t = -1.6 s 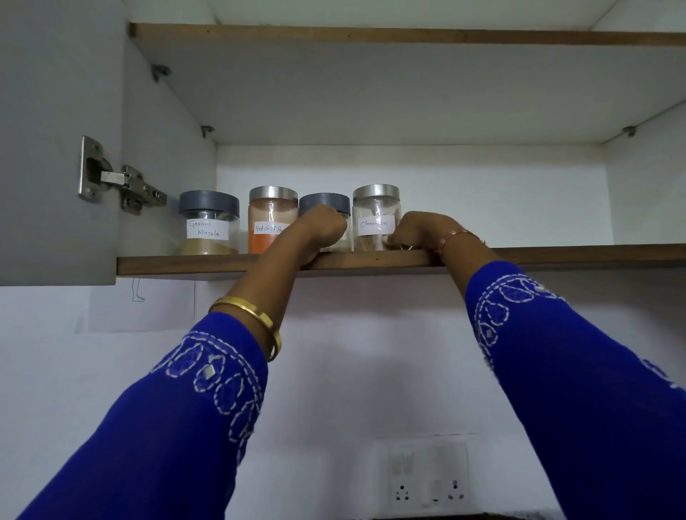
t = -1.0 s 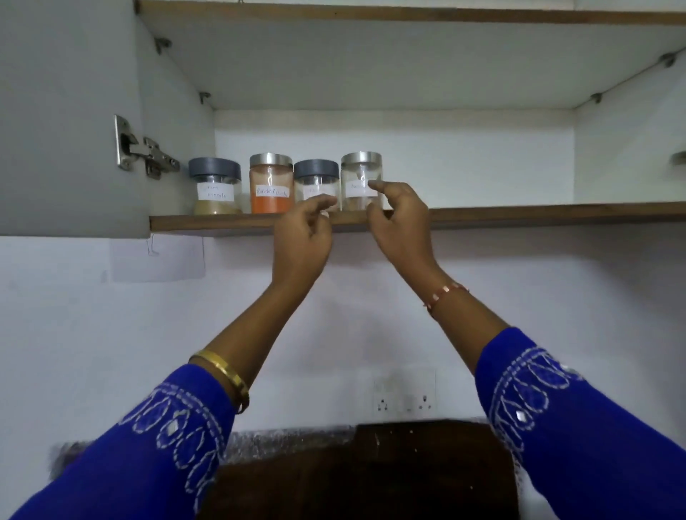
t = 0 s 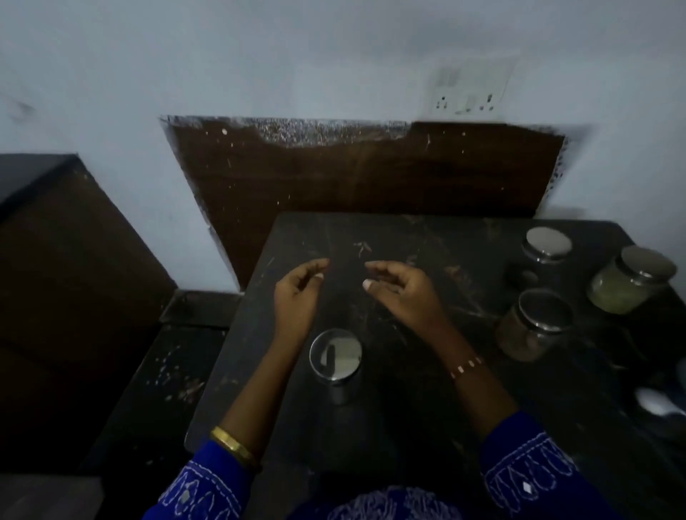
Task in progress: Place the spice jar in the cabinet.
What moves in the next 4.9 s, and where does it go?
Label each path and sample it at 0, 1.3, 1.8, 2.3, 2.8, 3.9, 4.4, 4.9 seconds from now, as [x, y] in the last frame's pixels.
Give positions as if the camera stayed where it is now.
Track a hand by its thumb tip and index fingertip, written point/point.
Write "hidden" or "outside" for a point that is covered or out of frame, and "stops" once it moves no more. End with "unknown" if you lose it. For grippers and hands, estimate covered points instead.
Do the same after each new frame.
steel-lidded cloves jar: [338, 367] [358, 305] [451, 241] [591, 15] outside outside outside outside
left hand: [321, 272]/[332, 261] [374, 325]/[357, 288] [423, 254]/[435, 240] [537, 45]/[528, 25] outside outside outside outside
right hand: [363, 284]/[365, 262] [388, 279]/[390, 270] [473, 214]/[457, 214] [587, 2]/outside outside outside outside outside

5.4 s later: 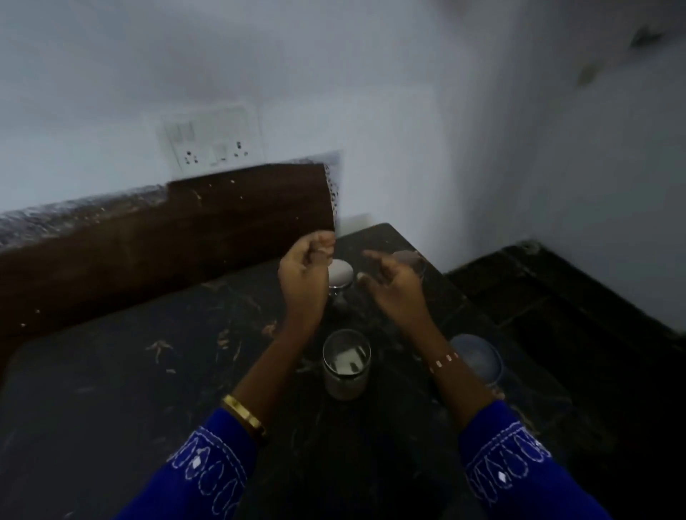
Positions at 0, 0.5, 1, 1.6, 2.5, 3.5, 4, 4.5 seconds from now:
steel-lidded cinnamon jar: [346, 365] [341, 366] [321, 313] [308, 286] outside outside outside outside
left hand: [322, 245]/[331, 232] [314, 366]/[322, 348] [286, 306]/[312, 305] [268, 282]/[284, 273] outside outside outside outside
right hand: [359, 277]/[363, 252] [328, 370]/[339, 318] [328, 276]/[325, 261] [327, 241]/[310, 249] outside outside outside outside

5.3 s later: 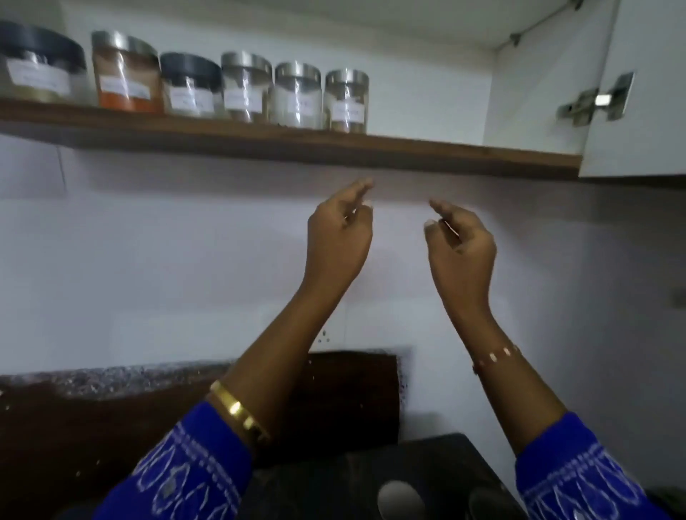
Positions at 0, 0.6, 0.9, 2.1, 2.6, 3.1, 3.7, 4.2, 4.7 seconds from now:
grey-lidded black pepper jar: outside outside outside outside outside outside [397, 429] [471, 211] [466, 77]
left hand: [363, 200]/[370, 174] [443, 508]/[446, 475] outside outside outside outside [362, 415]/[368, 387] [419, 208]/[420, 193] [434, 84]/[416, 69]
right hand: [430, 220]/[431, 196] outside outside outside outside outside [409, 397]/[411, 387] [451, 203]/[443, 194] [451, 67]/[455, 62]

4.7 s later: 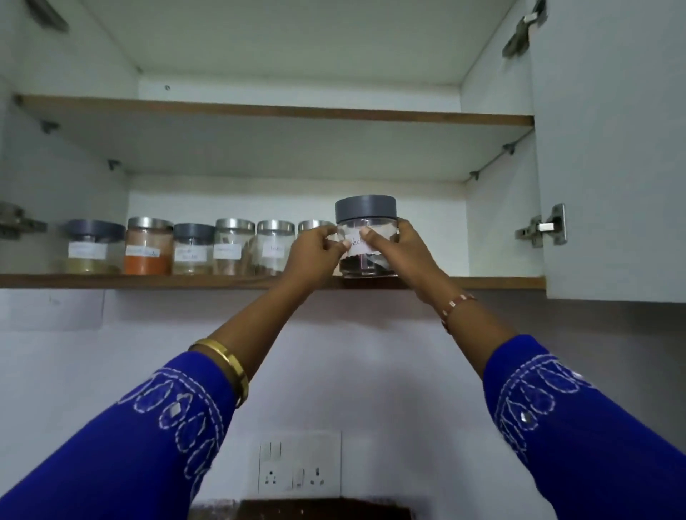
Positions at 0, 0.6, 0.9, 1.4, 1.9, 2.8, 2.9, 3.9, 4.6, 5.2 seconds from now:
grey-lidded black pepper jar: [367, 236] [359, 244] [354, 248] stops
steel-lidded jar of green fennel: outside outside outside outside outside outside outside outside outside [369, 368]
left hand: [349, 239]/[341, 227] [341, 251]/[341, 242] [335, 259]/[336, 257] [325, 248]/[332, 240] [344, 315]/[353, 302] outside outside outside outside [349, 377]/[360, 367]
right hand: [361, 226]/[376, 218] [352, 241]/[370, 242] [360, 260]/[365, 256] [376, 243]/[376, 236] [393, 348]/[390, 328] outside outside outside outside [371, 378]/[390, 349]

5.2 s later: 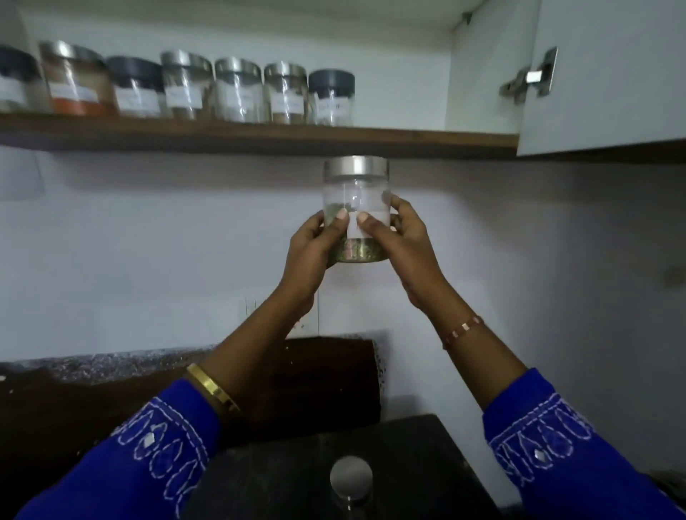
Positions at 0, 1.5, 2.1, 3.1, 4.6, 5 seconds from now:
steel-lidded jar of green fennel: [357, 209] [379, 99] [376, 85] stops
steel-lidded black pepper jar: [352, 488] hidden hidden [350, 489] [379, 411] [384, 370]
left hand: [341, 214]/[348, 210] [359, 116]/[361, 103] [360, 130]/[373, 119] [330, 463]/[332, 445] [352, 419]/[351, 394] [365, 384]/[369, 359]
right hand: [362, 213]/[376, 193] [389, 119]/[396, 110] [394, 111]/[391, 100] [350, 480]/[362, 441] [387, 390]/[383, 384] [399, 349]/[386, 342]

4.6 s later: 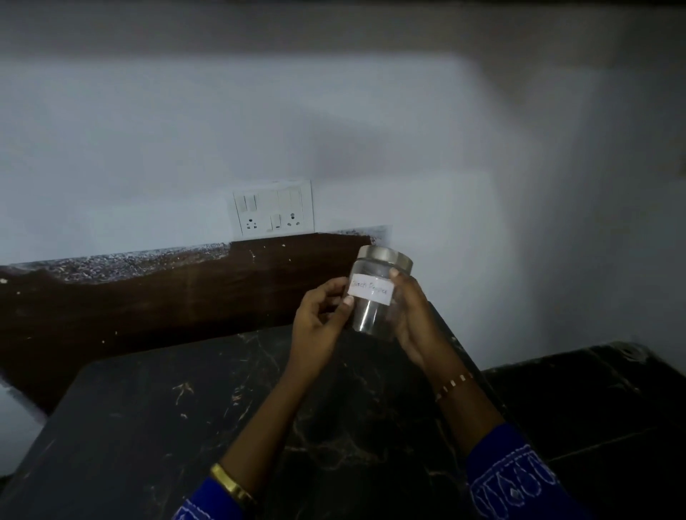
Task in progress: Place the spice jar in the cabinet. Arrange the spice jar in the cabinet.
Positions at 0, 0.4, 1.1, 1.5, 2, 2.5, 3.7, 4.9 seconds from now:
steel-lidded black pepper jar: [376, 292] [382, 251] outside outside outside outside outside outside
left hand: [349, 300]/[348, 277] [362, 266]/[366, 241] outside outside outside outside outside outside
right hand: [385, 273]/[381, 269] [399, 231]/[384, 227] outside outside outside outside outside outside

